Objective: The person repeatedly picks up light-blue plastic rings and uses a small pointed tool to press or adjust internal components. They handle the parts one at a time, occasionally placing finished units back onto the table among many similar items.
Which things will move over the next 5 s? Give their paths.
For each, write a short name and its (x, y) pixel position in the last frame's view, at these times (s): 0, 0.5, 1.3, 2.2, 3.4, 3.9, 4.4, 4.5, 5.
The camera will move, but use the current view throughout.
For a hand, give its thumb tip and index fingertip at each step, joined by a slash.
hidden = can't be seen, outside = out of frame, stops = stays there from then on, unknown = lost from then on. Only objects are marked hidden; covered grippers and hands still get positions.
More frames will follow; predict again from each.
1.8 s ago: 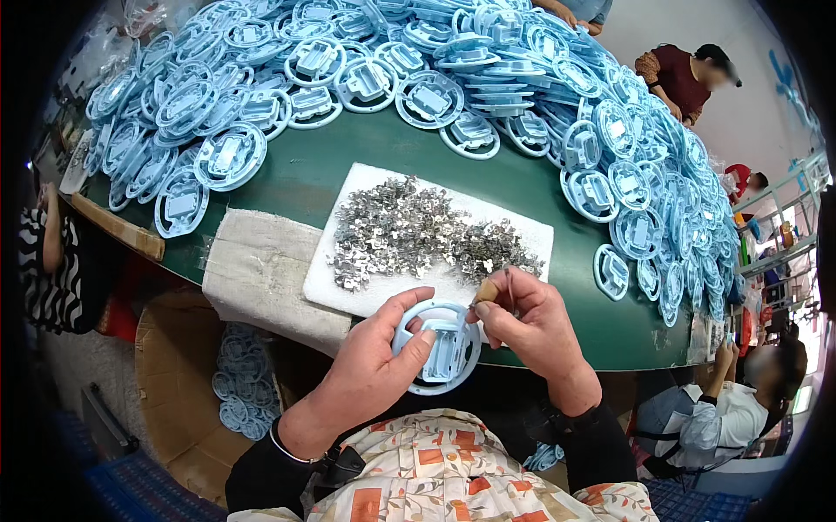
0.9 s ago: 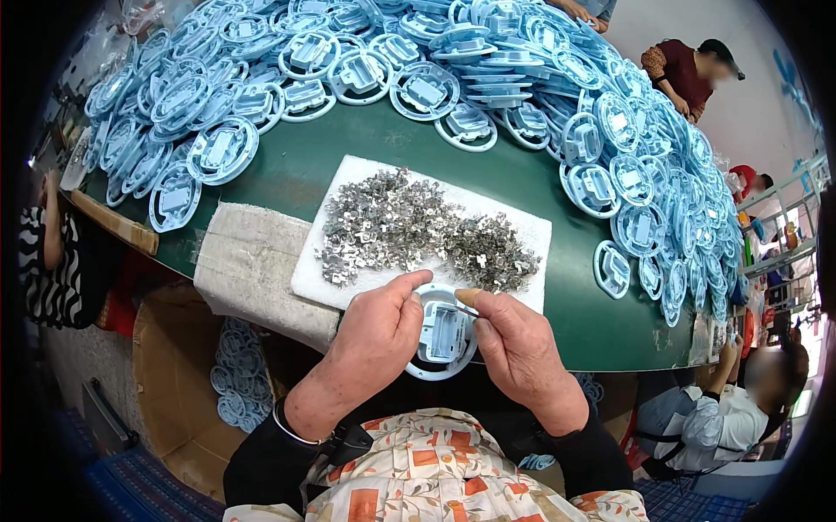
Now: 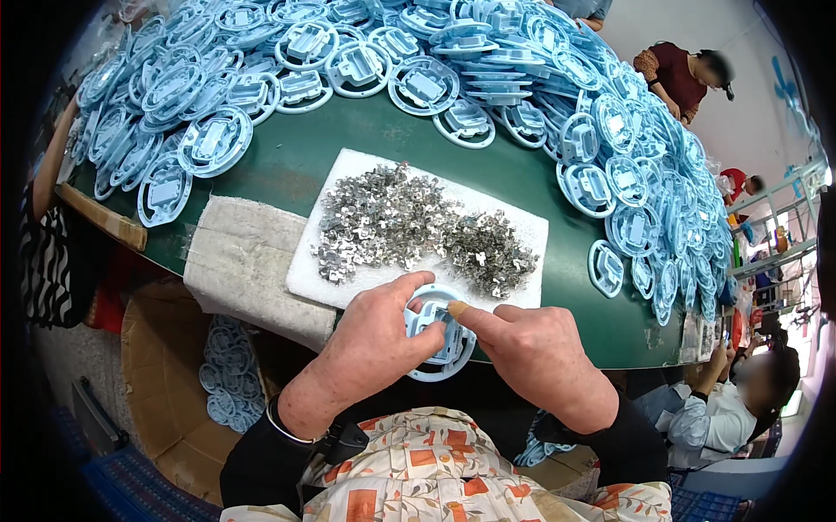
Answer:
light-blue plastic ring: (438, 334) (435, 332) (471, 363) (378, 363) hidden hidden hidden hidden hidden
light-blue plastic ring: (422, 86) (422, 86) (422, 86) (422, 86) (426, 84) (502, 190) (495, 307) (478, 328) (453, 402)
small pointed metal tool: (453, 315) hidden hidden (531, 294) hidden (569, 296) (563, 314) (553, 320) (507, 296)
left hand: (435, 327)/(426, 282) (440, 323)/(426, 279) (461, 343)/(477, 300) (366, 324)/(449, 342) (417, 100)/(431, 74) (516, 206)/(508, 168) (501, 315)/(500, 273) (481, 327)/(484, 291) (466, 379)/(471, 375)
right hand: (489, 339)/(467, 311) (482, 331)/(460, 316) (525, 329)/(500, 319) (519, 318)/(502, 314) (550, 309)/(532, 311) (559, 305)/(545, 290) (546, 324)/(523, 319) (543, 333)/(525, 325) (506, 304)/(510, 292)

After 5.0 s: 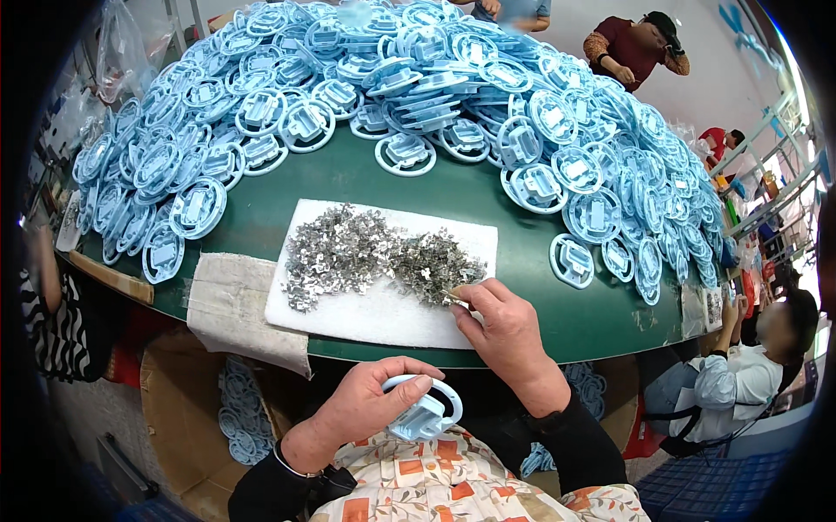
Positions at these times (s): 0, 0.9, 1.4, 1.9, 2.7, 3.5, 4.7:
light-blue plastic ring: (421, 406) (399, 398) (415, 371) (415, 363) (372, 272) (382, 327) (380, 388)
small pointed metal tool: (460, 303) (453, 348) (465, 305) (459, 352) (529, 308) (537, 336) (390, 295)
small metal contact clip: (448, 300) (419, 348) (432, 322) (447, 353) hidden hidden hidden
left hand: (427, 383)/(437, 381) (409, 342)/(416, 353) (421, 325)/(426, 329) (418, 320)/(426, 319) (327, 270)/(332, 235) (318, 342)/(313, 292) (385, 396)/(391, 356)
right hand: (461, 311)/(461, 299) (433, 346)/(431, 334) (442, 322)/(439, 321) (460, 357)/(463, 351) (504, 318)/(495, 312) (517, 343)/(509, 335) (394, 306)/(390, 292)

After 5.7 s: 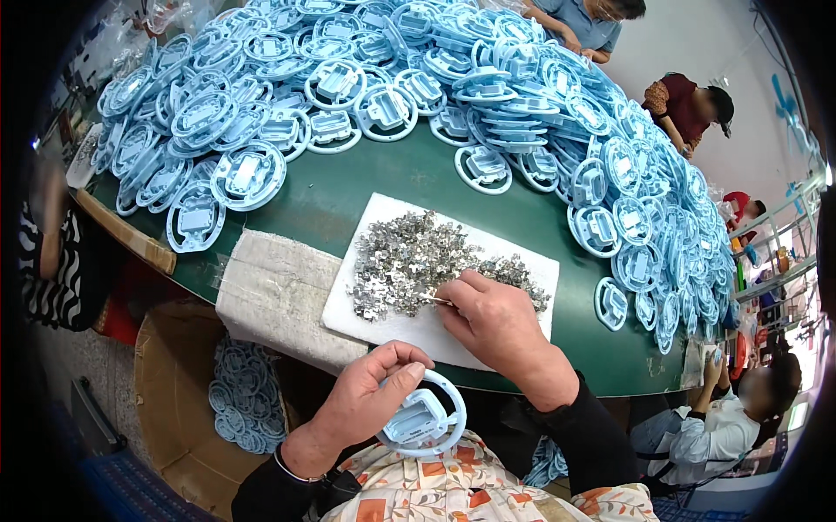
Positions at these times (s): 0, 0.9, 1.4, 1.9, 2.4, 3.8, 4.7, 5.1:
light-blue plastic ring: (421, 412) (454, 390) (475, 344) (498, 378) (501, 386) (487, 374) (487, 374) (501, 386)
small pointed metal tool: (436, 300) (529, 348) (530, 375) (557, 383) (557, 381) (529, 363) (515, 363) (536, 353)
small metal contact clip: (432, 294) (485, 353) (491, 395) (525, 401) (527, 399) hidden hidden hidden
left hand: (418, 368)/(428, 368) (458, 356)/(462, 345) (448, 322)/(449, 290) (508, 384)/(505, 333) (512, 392)/(509, 349) (489, 351)/(479, 337) (486, 355)/(481, 337) (500, 368)/(501, 342)
right hand: (445, 309)/(444, 298) (501, 359)/(505, 356) (504, 397)/(499, 391) (535, 405)/(533, 398) (540, 396)/(539, 395) (531, 375)/(528, 349) (537, 372)/(523, 351) (534, 370)/(519, 358)

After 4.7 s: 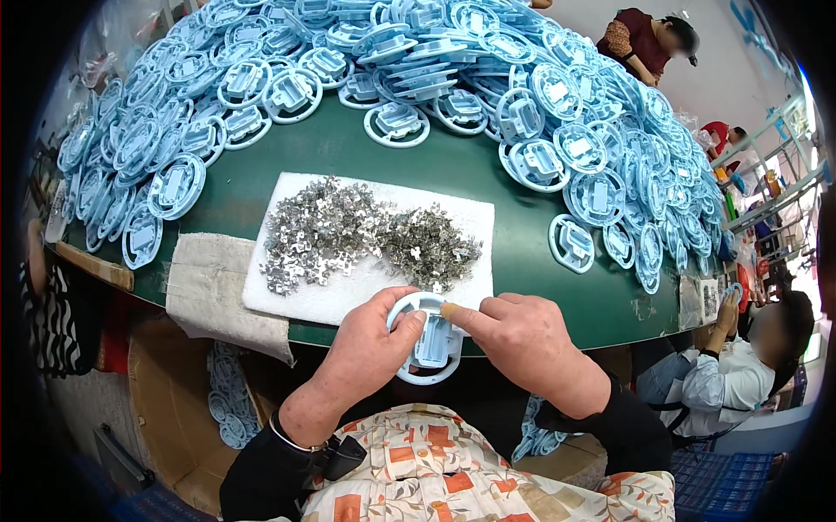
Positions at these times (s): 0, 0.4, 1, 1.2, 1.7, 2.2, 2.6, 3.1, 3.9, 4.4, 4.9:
light-blue plastic ring: (426, 338) (438, 349) (410, 338) (404, 338) (458, 357) (427, 365) (428, 366) (424, 373) (449, 381) (451, 347) (443, 335)
small pointed metal tool: (452, 322) (475, 307) hidden hidden hidden (487, 275) (482, 281) (483, 279) (505, 275) (532, 289) (488, 328)
small metal contact clip: hidden hidden hidden hidden hidden hidden hidden hidden (464, 312) (494, 307) (472, 322)
left hand: (418, 316)/(416, 298) (428, 329)/(434, 300) (408, 300)/(451, 300) (401, 299)/(450, 305) (427, 357)/(424, 309) (425, 340)/(424, 330) (427, 339)/(427, 333) (424, 334)/(428, 337) (457, 318)/(466, 331) (450, 337)/(449, 309) (442, 325)/(425, 300)
right hand: (483, 330)/(457, 308) (473, 327)/(458, 316) (468, 349)/(453, 316) (439, 366)/(423, 328) (490, 373)/(483, 370) (484, 293)/(488, 281) (485, 296)/(489, 291) (478, 298)/(476, 286) (485, 296)/(469, 300) (503, 308)/(499, 307) (478, 332)/(483, 326)

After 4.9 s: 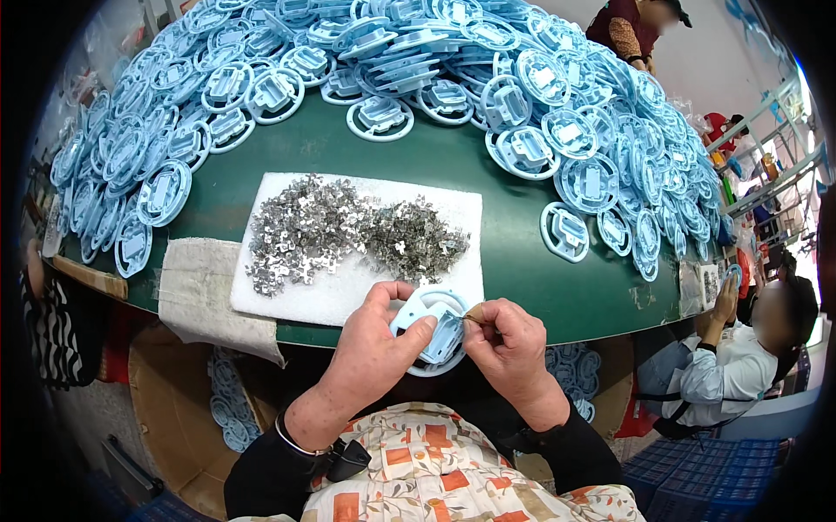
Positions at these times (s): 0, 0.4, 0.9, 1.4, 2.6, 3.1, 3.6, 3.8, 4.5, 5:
light-blue plastic ring: (432, 331) (435, 330) (437, 328) (438, 361) (373, 387) (330, 388) (345, 382) (364, 376) (401, 352) (404, 350)
small pointed metal tool: (478, 322) (467, 317) (508, 303) (501, 313) (380, 288) (299, 287) (361, 288) (387, 280) (466, 278) (433, 321)
small metal contact clip: hidden hidden hidden hidden hidden (288, 290) (322, 304) (347, 305) (423, 298) (415, 326)
left hand: (430, 322)/(414, 296) (431, 319)/(411, 295) (428, 315)/(416, 291) (438, 348)/(445, 307) (354, 371)/(371, 333) (315, 371)/(333, 341) (315, 322)/(340, 311) (337, 311)/(363, 309) (387, 309)/(398, 307) (388, 307)/(392, 301)
right hand: (468, 328)/(473, 321) (472, 329)/(478, 322) (479, 304)/(486, 288) (468, 325)/(454, 327) (376, 301)/(376, 283) (302, 297)/(300, 283) (326, 302)/(326, 296) (351, 309)/(347, 304) (431, 302)/(431, 299) (424, 335)/(432, 327)

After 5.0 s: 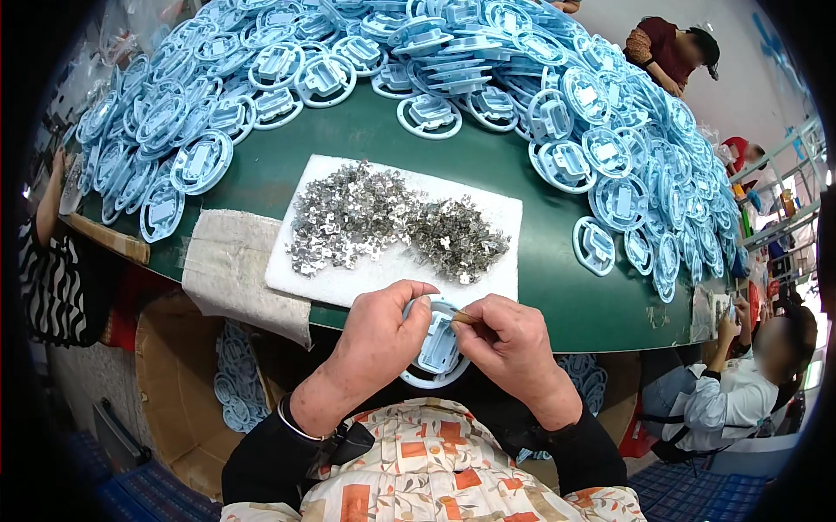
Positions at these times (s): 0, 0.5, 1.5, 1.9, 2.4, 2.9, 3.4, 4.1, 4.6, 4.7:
light-blue plastic ring: (435, 343) (437, 343) (439, 343) (439, 341) (462, 361) (428, 341) (404, 347) (198, 379) hidden hidden
small pointed metal tool: (469, 317) (464, 332) hidden hidden (500, 310) (498, 315) (507, 298) hidden hidden hidden
left hand: (426, 300)/(428, 294) (426, 298)/(429, 294) (427, 300)/(431, 297) (423, 294)/(429, 291) (438, 334)/(456, 306) (441, 332)/(474, 314) (408, 326)/(469, 327) (197, 382)/(204, 378) (213, 248)/(217, 244) (255, 217)/(258, 215)
right hand: (459, 329)/(467, 322) (471, 343)/(462, 316) (493, 353)/(463, 319) (488, 342)/(479, 322) (495, 329)/(478, 328) (474, 336)/(479, 307) (482, 318)/(475, 307) (537, 292)/(525, 301) (522, 300)/(514, 297) (517, 299)/(511, 297)

